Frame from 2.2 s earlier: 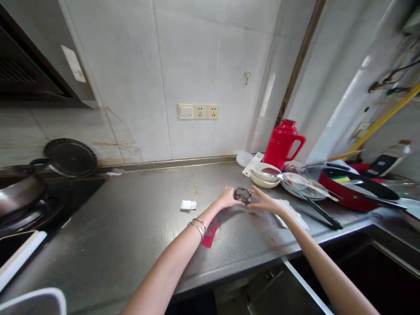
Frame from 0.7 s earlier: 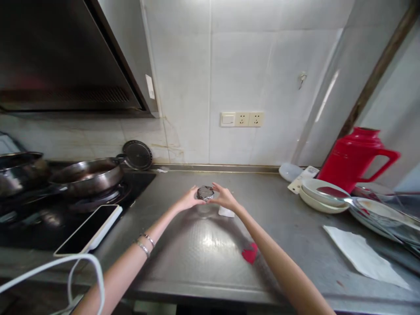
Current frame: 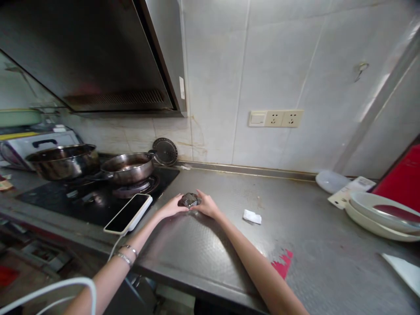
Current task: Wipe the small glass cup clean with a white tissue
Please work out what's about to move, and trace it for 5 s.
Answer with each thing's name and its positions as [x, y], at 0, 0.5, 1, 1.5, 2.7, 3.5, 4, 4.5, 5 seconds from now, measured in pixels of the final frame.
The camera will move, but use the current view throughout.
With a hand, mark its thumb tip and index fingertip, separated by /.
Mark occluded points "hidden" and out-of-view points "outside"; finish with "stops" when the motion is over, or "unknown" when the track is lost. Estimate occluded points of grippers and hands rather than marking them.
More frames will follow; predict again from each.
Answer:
small folded white tissue: [252, 217] [252, 217] [252, 217] [252, 217] [253, 214] [242, 207] [222, 203] [197, 215] [189, 208]
left hand: [188, 209]/[189, 196] [187, 210]/[187, 196] [202, 192]/[208, 188] [231, 201]/[229, 193] [248, 213]/[253, 212] [241, 198]/[244, 196] [216, 196]/[223, 200] [194, 220]/[192, 223] [181, 210]/[181, 211]
right hand: [190, 211]/[196, 189] [189, 210]/[195, 189] [243, 193]/[240, 185] [273, 208]/[270, 201] [264, 210]/[257, 205] [244, 213]/[244, 212] [229, 200]/[225, 200] [209, 211]/[203, 209] [199, 207]/[197, 199]

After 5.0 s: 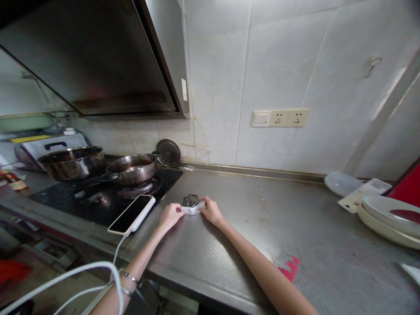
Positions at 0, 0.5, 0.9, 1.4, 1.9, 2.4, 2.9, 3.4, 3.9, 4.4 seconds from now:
small clear glass cup: [190, 201] [191, 202] [191, 201] [190, 201] [206, 199] [254, 207] [261, 210] stops
small folded white tissue: [191, 210] [192, 210] [191, 208] [190, 208] [208, 207] [256, 216] [262, 220] stops
left hand: [183, 212]/[183, 213] [194, 214]/[185, 196] [194, 211]/[190, 200] [193, 211]/[191, 199] [208, 210]/[207, 197] [256, 220]/[254, 203] [262, 224]/[259, 204] [262, 225]/[260, 204] [261, 226]/[259, 204] [261, 225]/[256, 205]
right hand: [201, 209]/[199, 201] [203, 208]/[201, 195] [200, 195]/[198, 192] [197, 187]/[190, 192] [218, 185]/[208, 186] [272, 195]/[257, 192] [278, 199]/[265, 196] [274, 200]/[261, 199] [272, 200]/[258, 199] [268, 200]/[262, 198]

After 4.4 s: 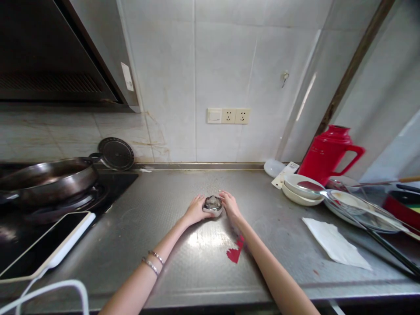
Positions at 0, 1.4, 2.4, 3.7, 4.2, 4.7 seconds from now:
small folded white tissue: [215, 213] [214, 216] [210, 214] [212, 202] [212, 205] hidden
left hand: [214, 217]/[211, 199] [208, 211]/[202, 203] [209, 217]/[202, 223] [215, 221]/[205, 195] [217, 216]/[211, 199] [212, 219]/[208, 199]
right hand: [220, 193]/[216, 191] [222, 212]/[223, 211] [213, 208]/[210, 200] [219, 197]/[216, 197] [225, 210]/[217, 211] unknown

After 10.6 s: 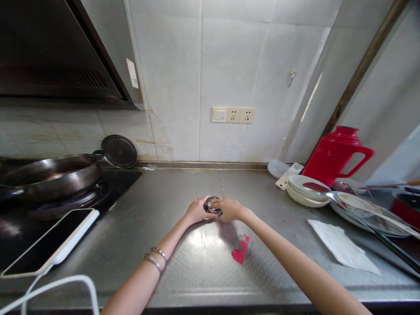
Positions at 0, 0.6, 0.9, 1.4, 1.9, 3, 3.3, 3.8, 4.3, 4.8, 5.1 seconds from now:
small clear glass cup: [212, 206] [211, 206] [212, 206] [212, 206] [213, 205] [212, 200] [209, 204] [209, 203] [208, 202] [204, 199] [203, 198]
small folded white tissue: [211, 206] [211, 205] [212, 206] [214, 208] [215, 206] [212, 203] [209, 208] [209, 205] [206, 205] [202, 199] [201, 197]
left hand: [216, 218]/[212, 198] [216, 218]/[213, 199] [216, 219]/[212, 198] [216, 218]/[212, 199] [215, 218]/[213, 200] [202, 183]/[216, 192] [208, 189]/[218, 194] [207, 190]/[214, 194] [204, 190]/[210, 193] [198, 188]/[205, 190] [197, 188]/[204, 189]
right hand: [219, 217]/[209, 210] [219, 218]/[209, 212] [222, 217]/[213, 211] [221, 214]/[213, 207] [224, 214]/[215, 214] [221, 209]/[218, 211] [218, 210]/[217, 212] [223, 208]/[215, 208] [214, 218]/[207, 213] [204, 212]/[199, 209] [205, 215]/[198, 207]

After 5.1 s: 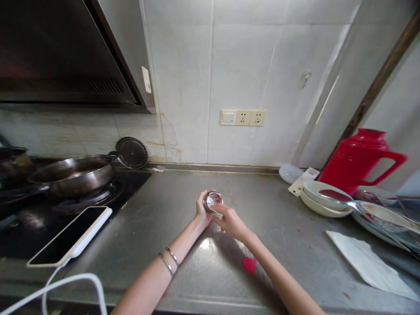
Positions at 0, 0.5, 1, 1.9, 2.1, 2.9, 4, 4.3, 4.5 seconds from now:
small clear glass cup: [213, 201] [219, 200] [219, 207] [216, 203] [215, 201] [213, 205] [212, 198] [211, 203] [213, 204]
small folded white tissue: [210, 200] [221, 203] [222, 209] [217, 206] [214, 205] [216, 208] [212, 203] [211, 209] [214, 210]
left hand: [206, 190]/[213, 192] [210, 187]/[220, 186] [219, 193]/[224, 196] [210, 192]/[217, 194] [211, 191]/[218, 193] [214, 191]/[218, 195] [207, 189]/[214, 189] [207, 187]/[217, 192] [213, 190]/[222, 196]
right hand: [214, 218]/[207, 210] [227, 210]/[223, 211] [231, 210]/[233, 214] [216, 216]/[210, 213] [218, 214]/[213, 211] [225, 208]/[225, 212] [214, 209]/[212, 208] [220, 213]/[218, 214] [223, 212]/[221, 214]

